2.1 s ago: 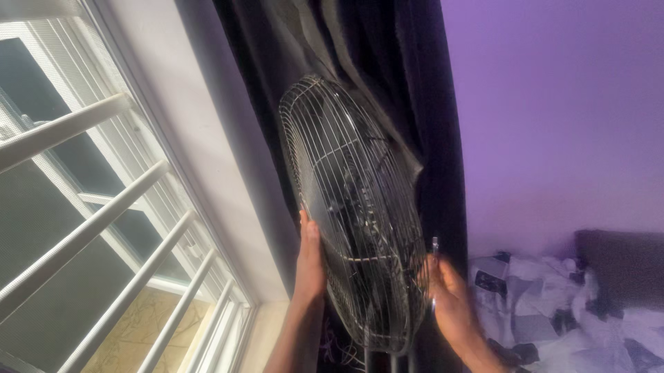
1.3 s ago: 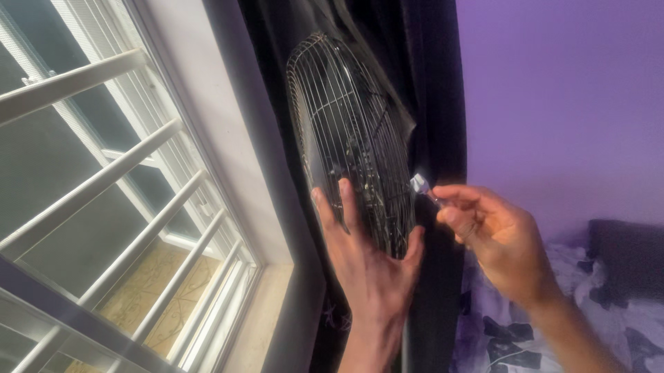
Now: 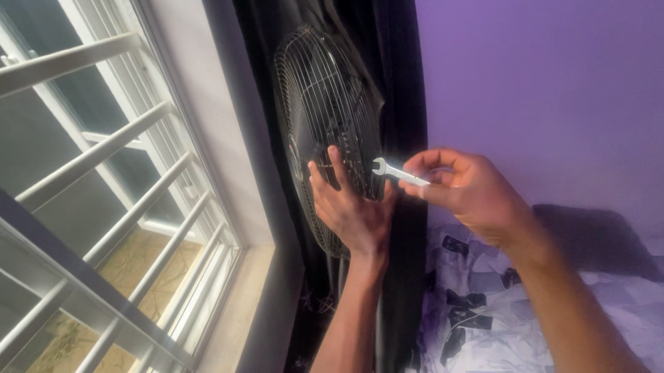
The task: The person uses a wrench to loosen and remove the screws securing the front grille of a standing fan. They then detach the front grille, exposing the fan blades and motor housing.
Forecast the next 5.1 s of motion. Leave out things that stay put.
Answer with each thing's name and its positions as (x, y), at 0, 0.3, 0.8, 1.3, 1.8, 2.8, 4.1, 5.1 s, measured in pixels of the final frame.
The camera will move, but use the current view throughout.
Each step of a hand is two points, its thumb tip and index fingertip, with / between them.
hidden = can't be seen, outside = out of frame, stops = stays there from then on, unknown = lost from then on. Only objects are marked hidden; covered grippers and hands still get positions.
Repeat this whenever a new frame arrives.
silver open-ended wrench: (417, 181) (411, 160) (428, 141) (417, 130) (396, 135) (403, 134) (392, 142) (380, 134)
left hand: (388, 179)/(328, 149) (391, 183)/(331, 151) (393, 184)/(333, 149) (395, 179)/(331, 150) (402, 176)/(328, 152) (394, 171)/(329, 149) (391, 180)/(330, 148) (388, 182)/(329, 148)
right hand: (410, 186)/(403, 169) (432, 156)/(425, 140) (441, 113)/(435, 105) (439, 87)/(418, 114) (405, 94)/(392, 115) (406, 106)/(400, 96) (396, 88)/(386, 75) (377, 84)/(373, 74)

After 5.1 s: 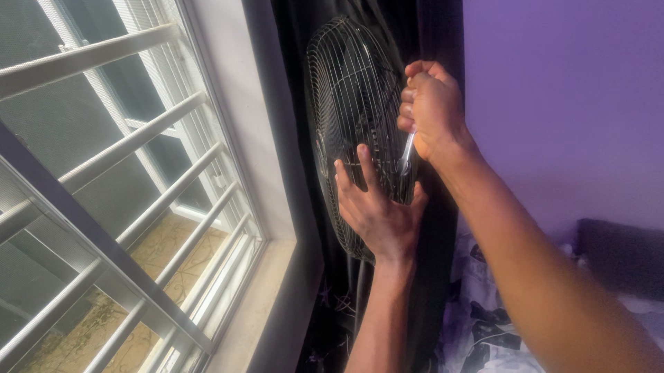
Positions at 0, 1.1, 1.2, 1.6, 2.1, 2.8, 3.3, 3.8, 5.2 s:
silver open-ended wrench: (412, 135) (407, 131) (406, 132) (414, 136) (425, 123) (431, 136) (424, 132) (439, 150) (434, 153)
left hand: (416, 185)/(357, 146) (417, 184)/(357, 146) (415, 183)/(355, 146) (418, 175)/(351, 147) (412, 185)/(354, 147) (414, 179)/(351, 147) (422, 174)/(351, 147) (414, 175)/(350, 146) (414, 170)/(353, 145)
right hand: (413, 82)/(410, 70) (404, 77)/(400, 67) (400, 80)/(395, 70) (412, 85)/(407, 83) (436, 93)/(437, 72) (458, 75)/(436, 101) (440, 68)/(424, 103) (472, 97)/(449, 129) (466, 104)/(450, 147)

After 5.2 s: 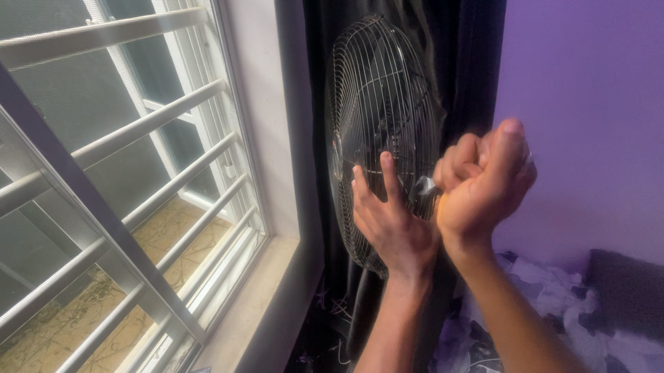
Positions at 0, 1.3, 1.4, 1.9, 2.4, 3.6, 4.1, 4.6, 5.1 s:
silver open-ended wrench: (472, 172) (456, 164) (443, 168) (441, 146) (457, 158) (462, 164) (454, 156) (446, 150) (464, 165)
left hand: (439, 186)/(380, 153) (433, 189)/(382, 158) (424, 190)/(382, 157) (440, 198)/(383, 156) (455, 195)/(382, 159) (450, 199)/(383, 160) (450, 193)/(385, 159) (442, 200)/(385, 156) (445, 189)/(381, 160)
right hand: (517, 122)/(489, 167) (478, 112)/(463, 165) (440, 117)/(434, 169) (433, 93)/(452, 125) (460, 103)/(468, 140) (506, 104)/(461, 138) (502, 87)/(465, 117) (467, 70)/(457, 109) (518, 104)/(489, 125)

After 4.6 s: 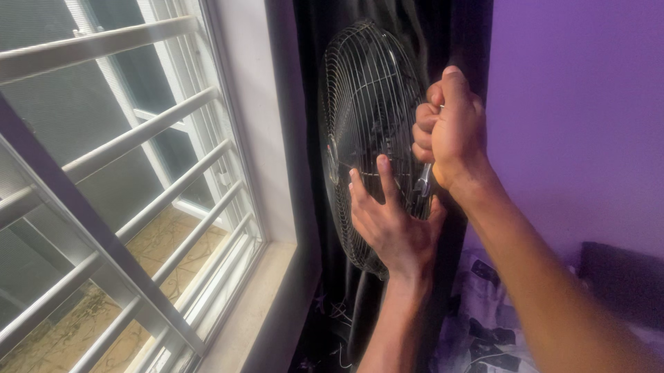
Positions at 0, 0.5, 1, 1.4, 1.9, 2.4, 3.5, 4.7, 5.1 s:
silver open-ended wrench: (436, 148) (454, 162) (454, 168) (455, 165) (470, 197) (461, 157) (443, 159) (468, 147) (469, 161)
right hand: (452, 69)/(444, 107) (504, 99)/(476, 121) (515, 118)/(485, 135) (515, 109)/(480, 138) (544, 175)/(491, 199) (523, 92)/(485, 127) (469, 86)/(459, 129) (496, 80)/(483, 88) (531, 98)/(506, 132)

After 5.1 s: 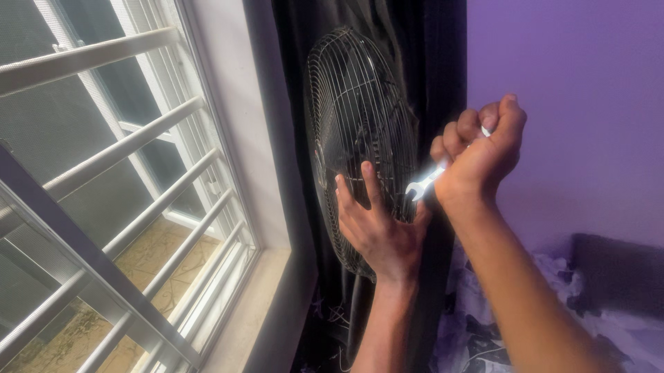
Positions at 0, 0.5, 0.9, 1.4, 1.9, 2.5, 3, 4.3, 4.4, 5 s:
silver open-ended wrench: (454, 159) (433, 159) (436, 161) (451, 184) (467, 150) (453, 173) (456, 174) (449, 190) (456, 180) (448, 174)
right hand: (512, 95)/(489, 129) (461, 84)/(453, 117) (480, 90)/(452, 132) (526, 157)/(470, 186) (548, 88)/(486, 118) (512, 126)/(473, 166) (509, 135)/(480, 172) (502, 142)/(466, 185) (520, 122)/(482, 160) (508, 113)/(473, 152)

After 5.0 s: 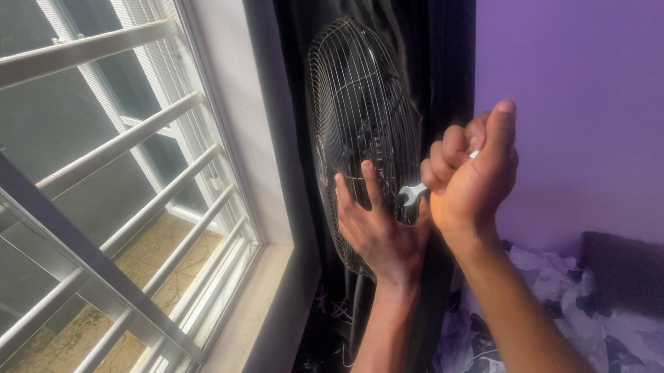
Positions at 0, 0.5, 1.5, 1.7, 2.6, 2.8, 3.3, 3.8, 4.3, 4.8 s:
silver open-ended wrench: (450, 172) (434, 152) (457, 184) (435, 159) (428, 147) (426, 146) (427, 141) (438, 156) (461, 245) (435, 249)
left hand: (424, 196)/(363, 162) (428, 191)/(363, 163) (434, 193)/(362, 163) (431, 192)/(362, 163) (437, 193)/(364, 162) (436, 196)/(362, 160) (438, 193)/(363, 159) (437, 194)/(364, 161) (424, 194)/(360, 164) (389, 239)/(359, 164)
right hand: (514, 107)/(477, 149) (458, 73)/(446, 129) (547, 147)/(478, 196) (481, 87)/(461, 145) (446, 65)/(440, 127) (449, 62)/(434, 129) (438, 62)/(401, 108) (477, 82)/(442, 128) (454, 170)/(451, 197) (400, 179)/(383, 219)

